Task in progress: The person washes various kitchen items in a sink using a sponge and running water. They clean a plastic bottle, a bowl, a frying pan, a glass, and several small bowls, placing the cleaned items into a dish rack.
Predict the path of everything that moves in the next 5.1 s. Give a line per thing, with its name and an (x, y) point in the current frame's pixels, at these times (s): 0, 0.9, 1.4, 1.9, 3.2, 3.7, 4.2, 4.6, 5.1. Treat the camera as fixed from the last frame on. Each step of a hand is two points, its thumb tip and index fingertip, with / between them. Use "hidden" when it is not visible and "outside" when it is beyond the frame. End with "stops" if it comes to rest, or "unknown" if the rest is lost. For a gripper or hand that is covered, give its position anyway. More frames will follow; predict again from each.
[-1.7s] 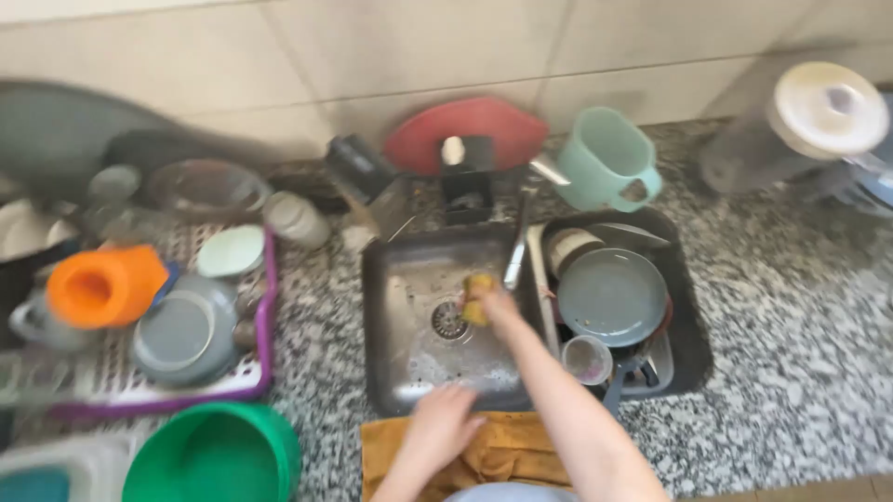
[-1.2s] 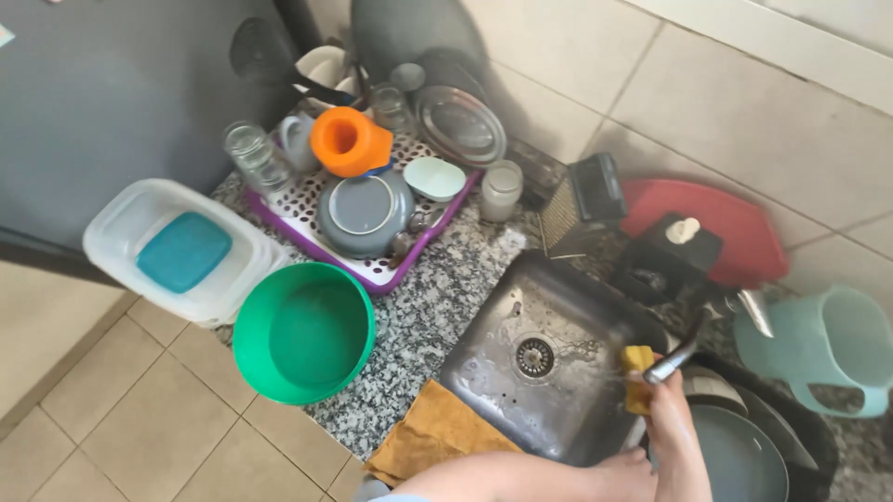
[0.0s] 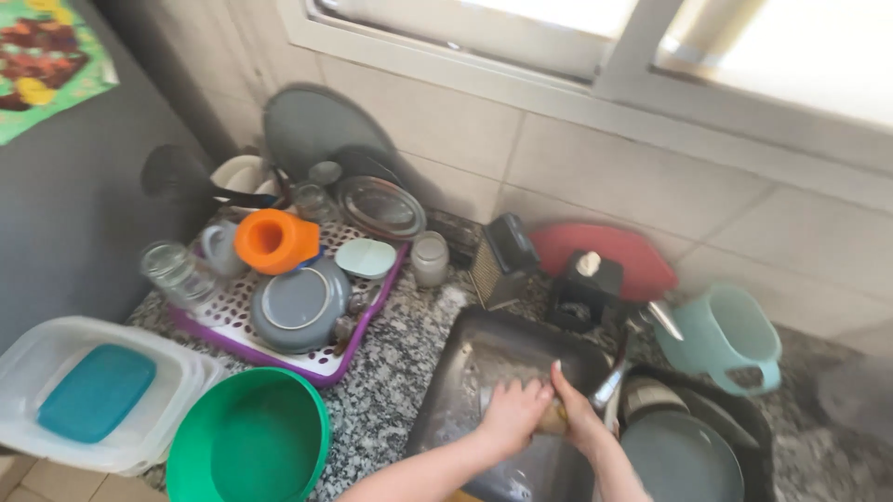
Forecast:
yellow sponge: (553, 417) (559, 401) (528, 426) (525, 376) hidden (530, 430) stops
translucent plastic bottle: (505, 402) (543, 428) (533, 387) (543, 394) hidden (563, 414) (540, 408) (554, 409) (565, 411)
left hand: (525, 429)/(549, 386) (566, 447)/(549, 403) (535, 367)/(547, 381) (550, 372)/(543, 385) (581, 393)/(591, 397) (516, 377)/(532, 395) (527, 381)/(515, 384) (475, 468)/(489, 429) (482, 479)/(491, 450)
right hand: (555, 365)/(538, 388) (571, 383)/(571, 390) (541, 426)/(531, 412) (524, 397)/(519, 388) (566, 430)/(562, 422) (567, 440)/(564, 445) (574, 399)/(557, 412) (551, 425)/(553, 425) (571, 437)/(568, 437)

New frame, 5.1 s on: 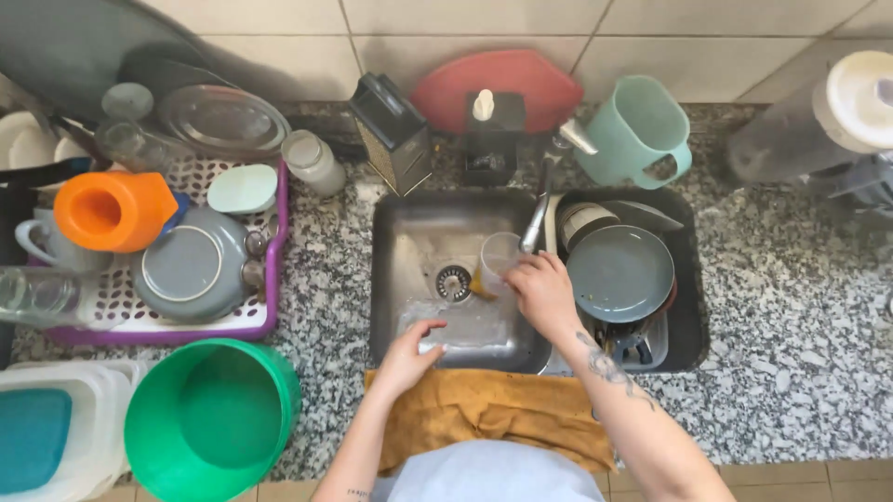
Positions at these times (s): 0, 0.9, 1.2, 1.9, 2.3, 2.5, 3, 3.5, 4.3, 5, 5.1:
translucent plastic bottle: (501, 262) (463, 270) (487, 266) (482, 266) (442, 273) (458, 281) (446, 287) (229, 175) (224, 164) stops
small pale blue oval container: (243, 188) (243, 188) (243, 188) (243, 188) (243, 188) (243, 188) (255, 189) outside (103, 275) (130, 290) (130, 290)
left hand: (444, 350)/(445, 322) (440, 309)/(434, 271) (443, 335)/(435, 310) (447, 286)/(433, 280) (451, 294)/(419, 255) (433, 296)/(424, 257) (237, 184)/(251, 158) outside (123, 302)/(76, 279) (430, 309)/(425, 289) (454, 308)/(452, 290)
right hand: (512, 283)/(509, 284) (482, 244)/(482, 248) (506, 275)/(507, 271) (494, 276)/(489, 273) (474, 291)/(477, 264) (432, 313)/(444, 262) (430, 313)/(426, 261) (202, 204)/(177, 140) (484, 233)/(478, 238) (476, 293)/(481, 280) (485, 278)/(489, 266)

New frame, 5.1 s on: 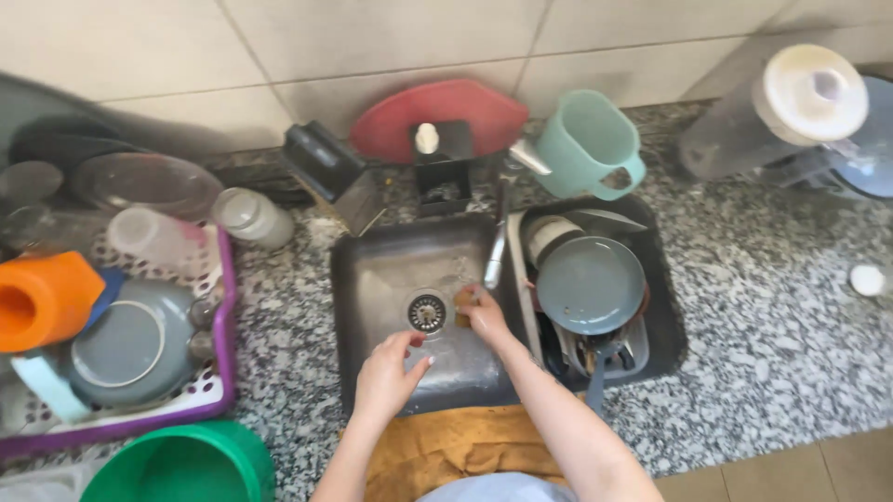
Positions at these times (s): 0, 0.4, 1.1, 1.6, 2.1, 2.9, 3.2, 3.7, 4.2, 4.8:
yellow sponge: (465, 304) (624, 271) (657, 307) (508, 277) (447, 296) (405, 331) (455, 319) hidden hidden hidden
blue-gray bowl: (590, 284) (590, 284) (578, 295) (458, 307) (424, 336) (427, 320) (410, 323) (464, 315) (418, 320) (470, 317)
left hand: (428, 360)/(423, 340) (505, 319)/(497, 300) (524, 310)/(519, 286) (433, 361)/(400, 318) (403, 382)/(362, 331) (409, 361)/(370, 301) (389, 359)/(367, 298) (436, 368)/(402, 315) (430, 362)/(413, 360) (415, 313)/(441, 312)
right hand: (459, 311)/(461, 297) (609, 265)/(625, 259) (632, 285)/(631, 273) (496, 297)/(509, 267) (438, 314)/(445, 288) (406, 337)/(393, 317) (463, 328)/(461, 328) (509, 324)/(511, 291) (468, 279)/(446, 302) (509, 307)/(505, 296)

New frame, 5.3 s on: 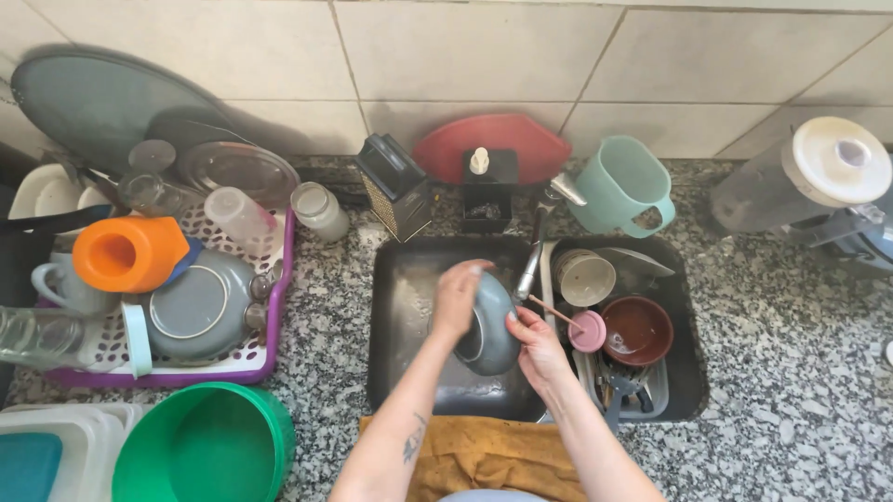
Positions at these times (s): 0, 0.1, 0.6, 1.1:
blue-gray bowl: (486, 322) (481, 309) (489, 320) (471, 348)
left hand: (476, 269)/(492, 265) (442, 269)/(447, 273) (450, 340)/(441, 294) (337, 228)/(273, 207)
right hand: (508, 312)/(506, 305) (500, 314)/(499, 303) (515, 380)/(497, 372) (497, 372)/(495, 356)

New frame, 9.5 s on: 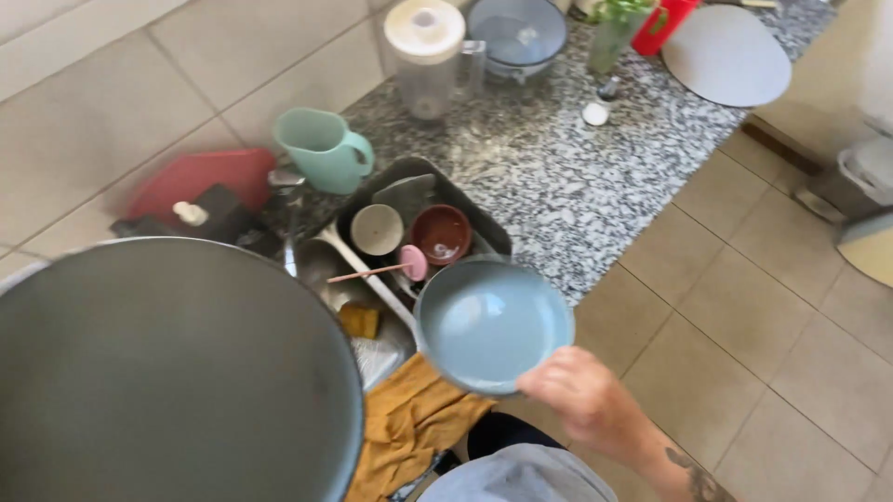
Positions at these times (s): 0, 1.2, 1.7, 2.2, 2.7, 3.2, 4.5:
blue-gray bowl: (494, 326) (605, 160) (560, 175) stops
blue-gray bowl: outside outside outside outside outside outside (439, 270)
large round gray pan: hidden (570, 178) (547, 202) stops
right hand: (540, 387)/(520, 386) (634, 193)/(619, 198) unknown

